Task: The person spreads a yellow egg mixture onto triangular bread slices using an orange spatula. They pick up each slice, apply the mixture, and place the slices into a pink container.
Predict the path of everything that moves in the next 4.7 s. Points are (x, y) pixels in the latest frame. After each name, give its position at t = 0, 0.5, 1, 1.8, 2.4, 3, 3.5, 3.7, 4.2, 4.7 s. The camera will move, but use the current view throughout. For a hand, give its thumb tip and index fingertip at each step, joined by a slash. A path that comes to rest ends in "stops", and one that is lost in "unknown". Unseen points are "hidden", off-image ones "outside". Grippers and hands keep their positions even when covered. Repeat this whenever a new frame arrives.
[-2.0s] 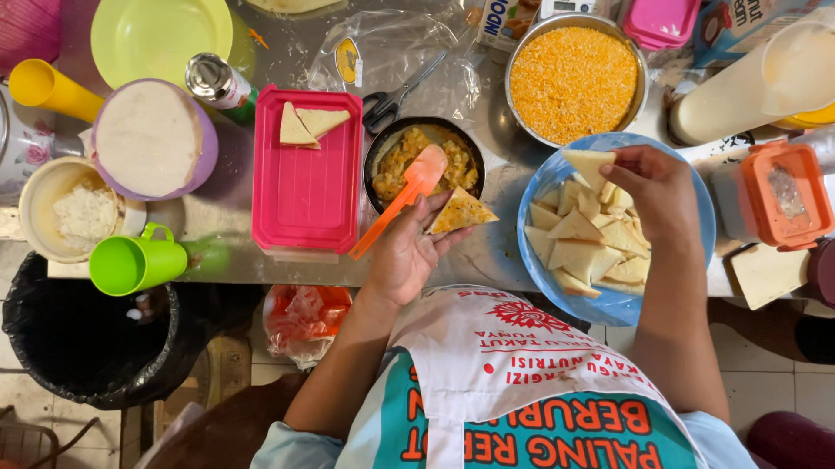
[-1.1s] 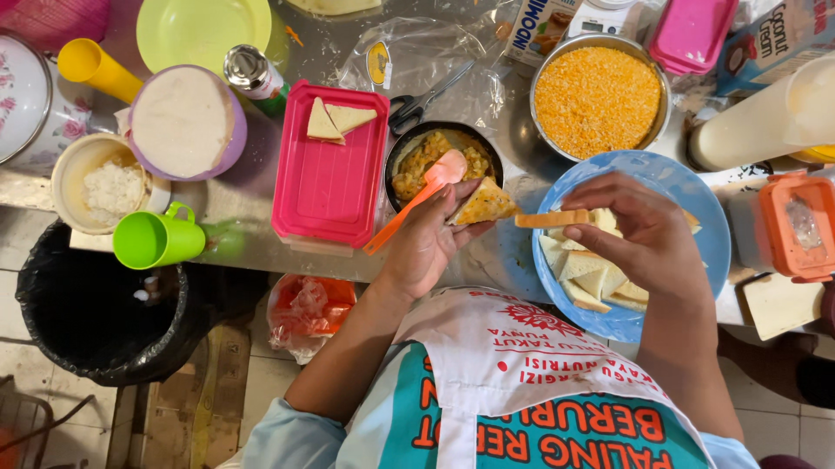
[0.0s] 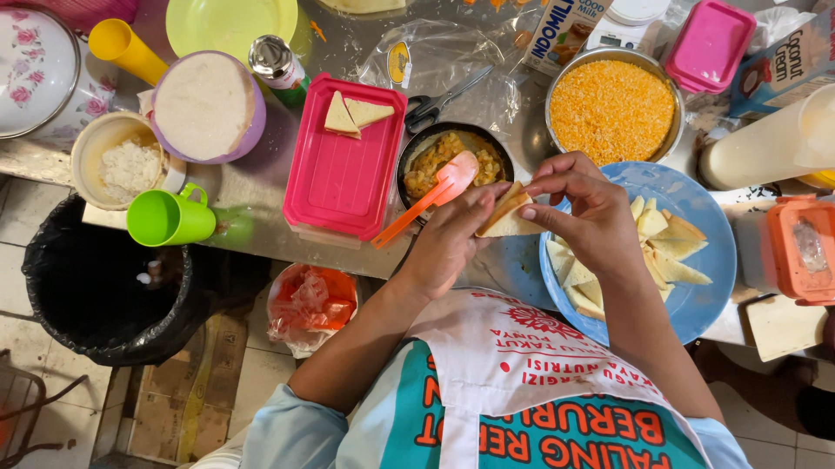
triangular bread slice with yellow spread: (500, 206) (495, 201) (492, 203) (497, 207) (487, 220) (517, 226) (505, 229) (503, 228) (502, 218) (565, 228)
plain triangular bread slice: (513, 218) (516, 205) (510, 207) (509, 211) (499, 219) (517, 238) (505, 241) (503, 239) (502, 230) (584, 228)
left hand: (486, 196)/(510, 183) (502, 216)/(500, 175) (498, 217)/(492, 182) (509, 229)/(496, 190) (476, 193)/(488, 182) (512, 254)/(507, 212) (504, 256)/(502, 223) (502, 254)/(500, 222) (502, 241)/(496, 213) (441, 218)/(436, 197)
right hand: (518, 214)/(526, 191) (512, 239)/(537, 179) (509, 230)/(533, 179) (511, 232)/(522, 194) (509, 229)/(513, 217) (520, 246)/(529, 219) (508, 254)/(518, 220) (505, 253)/(516, 223) (510, 246)/(514, 209) (597, 212)/(560, 189)

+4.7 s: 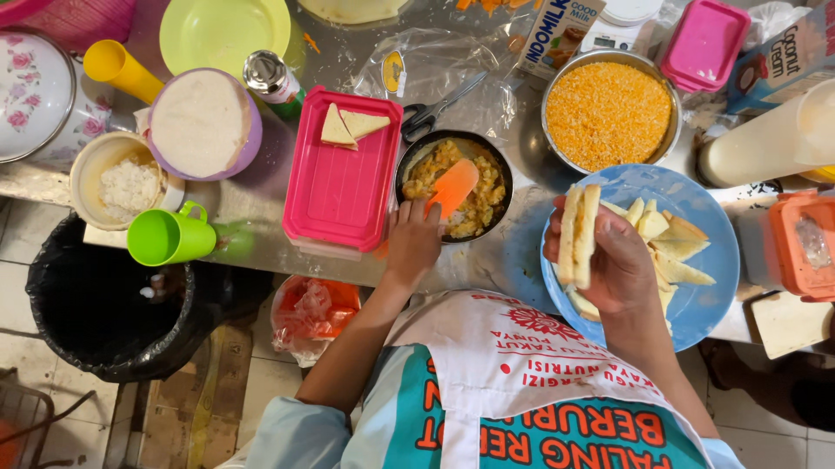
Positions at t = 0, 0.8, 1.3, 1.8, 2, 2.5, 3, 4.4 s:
orange spatula: (434, 206) (509, 235) (513, 239) (498, 239) (477, 215) (457, 215) (361, 206) (436, 208)
triangular bread slice with yellow spread: (568, 236) (594, 222) (594, 226) (591, 214) (545, 223) (503, 225) (426, 202) hidden
plain triangular bread slice: (586, 236) (608, 221) (608, 225) (607, 215) (558, 229) (511, 233) (430, 208) (372, 151)
left hand: (441, 225)/(436, 205) (477, 263)/(499, 248) (473, 265)/(500, 252) (477, 259)/(491, 231) (521, 276)/(472, 189) (496, 244)/(467, 195) (404, 217)/(369, 192) (451, 220)/(429, 195)
right hand: (599, 220)/(560, 196) (624, 193)/(619, 177) (617, 196)/(610, 179) (624, 198)/(612, 168) (567, 226)/(563, 186) (519, 222)/(522, 213) (435, 199)/(441, 190) (634, 251)/(642, 237)

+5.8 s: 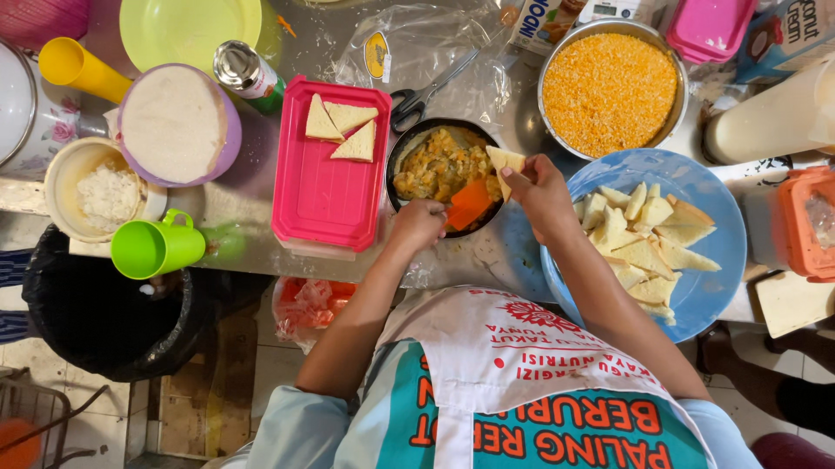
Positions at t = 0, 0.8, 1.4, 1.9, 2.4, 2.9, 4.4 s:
orange spatula: (454, 215) (451, 218) (428, 220) (394, 219) (413, 219) (444, 225) (424, 219)
triangular bread slice: (505, 167) (493, 173) (467, 177) (475, 172) (486, 185) (501, 182) (508, 192)
left hand: (439, 213)/(446, 212) (441, 215)/(443, 208) (411, 229)/(417, 220) (382, 230)/(383, 208) (401, 217)/(402, 206) (430, 226)/(438, 221) (415, 213)/(420, 203)
right hand: (507, 169)/(519, 170) (501, 191)/(496, 183) (468, 189)/(464, 170) (495, 177)/(492, 157) (509, 180)/(503, 164) (522, 183)/(511, 159) (533, 191)/(519, 161)

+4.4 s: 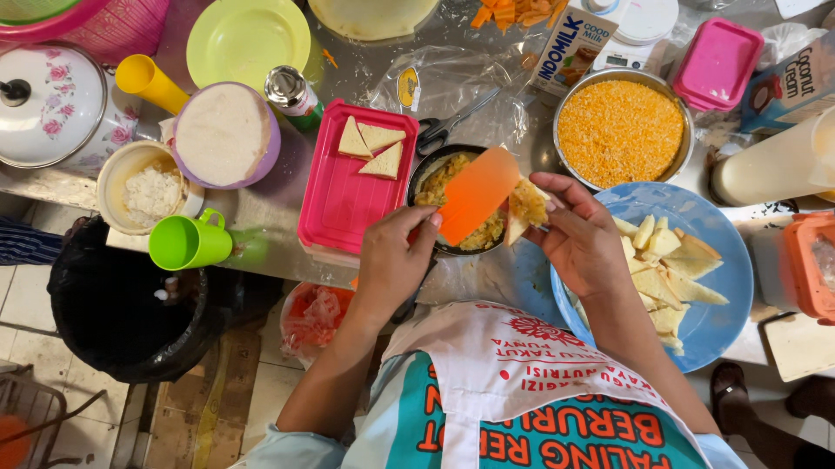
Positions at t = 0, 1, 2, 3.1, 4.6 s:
orange spatula: (447, 223) (456, 225) (465, 236) (460, 255) (471, 254)
triangular bread slice: (524, 207) (527, 216) (533, 224) (541, 191) (549, 179)
left hand: (440, 216)/(444, 209) (445, 216)/(451, 213) (451, 234)/(457, 224) (447, 250)/(455, 241) (461, 248)/(465, 239)
right hand: (548, 207)/(536, 180) (548, 216)/(539, 184) (553, 212)/(546, 179) (565, 202)/(561, 168) (574, 194)/(575, 160)

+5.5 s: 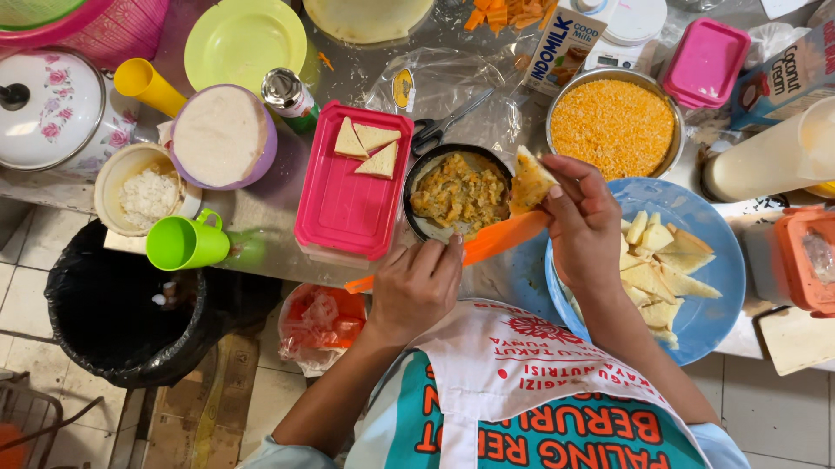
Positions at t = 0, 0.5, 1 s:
orange spatula: (467, 253) (446, 251) (445, 257)
left hand: (456, 253)/(459, 241) (435, 248)/(441, 239) (434, 252)/(441, 246)

